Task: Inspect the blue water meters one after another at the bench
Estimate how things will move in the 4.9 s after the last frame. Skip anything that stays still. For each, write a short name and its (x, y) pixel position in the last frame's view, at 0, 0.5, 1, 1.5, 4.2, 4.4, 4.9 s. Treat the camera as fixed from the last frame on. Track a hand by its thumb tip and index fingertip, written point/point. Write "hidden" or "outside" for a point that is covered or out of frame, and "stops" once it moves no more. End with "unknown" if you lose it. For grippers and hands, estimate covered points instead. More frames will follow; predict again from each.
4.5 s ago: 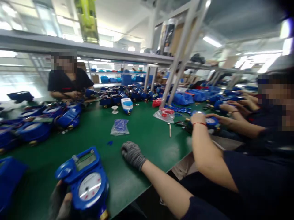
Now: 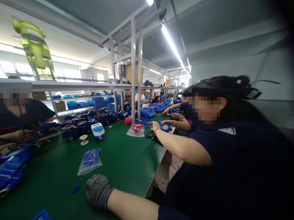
right hand: (87, 196)/(90, 189) (77, 199)/(76, 195) outside outside (74, 209)/(76, 193) (81, 189)/(85, 177) (82, 181)/(82, 182)

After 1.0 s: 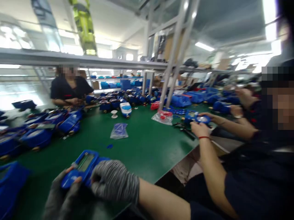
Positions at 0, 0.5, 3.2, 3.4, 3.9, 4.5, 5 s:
blue water meter: (86, 171) (81, 171) hidden hidden (72, 180) (77, 183) (77, 183)
right hand: (95, 181)/(94, 181) (87, 177)/(91, 179) (110, 157)/(110, 148) (113, 147)/(116, 140) (114, 142)/(113, 143) (112, 143)/(111, 143) (119, 151)/(117, 149)

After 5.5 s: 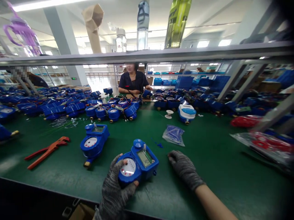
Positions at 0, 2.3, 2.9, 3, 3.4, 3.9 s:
right hand: (170, 155)/(169, 155) (162, 171)/(159, 170) (159, 172)/(156, 171) (158, 172)/(156, 171) (159, 179)/(155, 173) (153, 171)/(149, 168)

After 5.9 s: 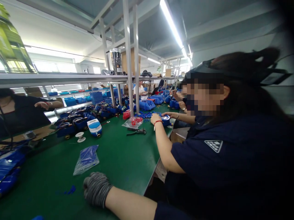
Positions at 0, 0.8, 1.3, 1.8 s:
right hand: (83, 195)/(86, 188) (80, 198)/(80, 196) outside outside

